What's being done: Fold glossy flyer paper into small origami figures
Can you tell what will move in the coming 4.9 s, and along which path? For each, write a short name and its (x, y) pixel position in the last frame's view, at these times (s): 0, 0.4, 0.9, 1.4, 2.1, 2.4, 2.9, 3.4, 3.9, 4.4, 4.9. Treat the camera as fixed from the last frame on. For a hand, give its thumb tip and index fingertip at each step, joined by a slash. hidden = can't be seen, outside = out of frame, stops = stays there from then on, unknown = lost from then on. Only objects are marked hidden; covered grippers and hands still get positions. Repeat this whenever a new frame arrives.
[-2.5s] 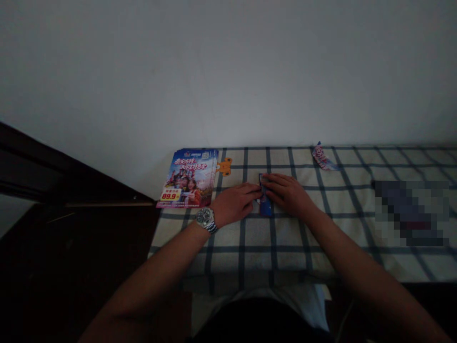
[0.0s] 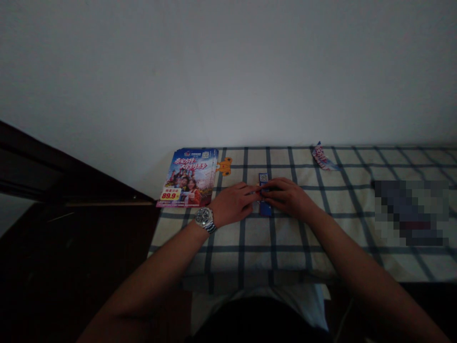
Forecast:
left hand: (251, 205)/(262, 199) (263, 206)/(261, 200) stops
right hand: (267, 200)/(261, 198) (267, 200)/(261, 198) (268, 199)/(261, 194) (269, 193)/(263, 191) (271, 187)/(269, 188) (271, 183)/(271, 184) (270, 171)/(269, 173) (271, 181)/(270, 180) (271, 190)/(270, 188) (273, 205)/(268, 190) (274, 215)/(268, 189)

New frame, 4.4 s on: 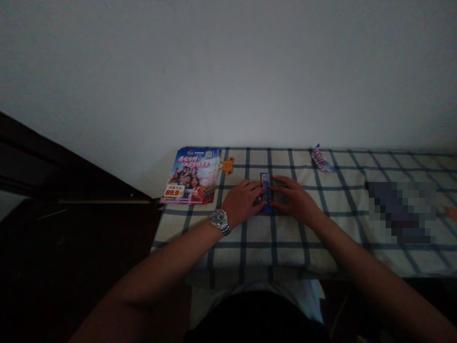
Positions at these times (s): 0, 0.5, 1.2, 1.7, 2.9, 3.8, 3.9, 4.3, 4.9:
small folded blue flyer paper: (266, 194) (266, 195) (266, 195) (266, 194) (265, 194) (259, 188) (258, 186) stops
left hand: (266, 202)/(265, 194) (266, 202)/(265, 193) (266, 202)/(265, 193) (266, 202)/(264, 192) (265, 202)/(265, 194) (265, 201)/(266, 192) (263, 198)/(263, 189) (258, 193)/(261, 185) (256, 190)/(257, 184)
right hand: (272, 204)/(268, 189) (273, 214)/(268, 188) (272, 211)/(269, 189) (271, 212)/(269, 189) (270, 191)/(264, 180) (273, 188)/(265, 179) (274, 188)/(266, 180) (274, 188)/(266, 182) (272, 189)/(267, 184)

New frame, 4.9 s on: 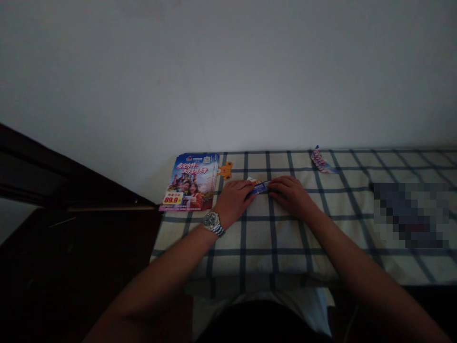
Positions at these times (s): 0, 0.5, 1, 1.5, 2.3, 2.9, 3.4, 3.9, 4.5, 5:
right hand: (272, 193)/(267, 188) (271, 191)/(267, 187) (273, 189)/(269, 184) (267, 200)/(259, 190) (268, 198)/(259, 191) (268, 199)/(261, 195) (269, 199)/(261, 196) (267, 199)/(260, 193) (268, 199)/(263, 197) (269, 199)/(264, 197)

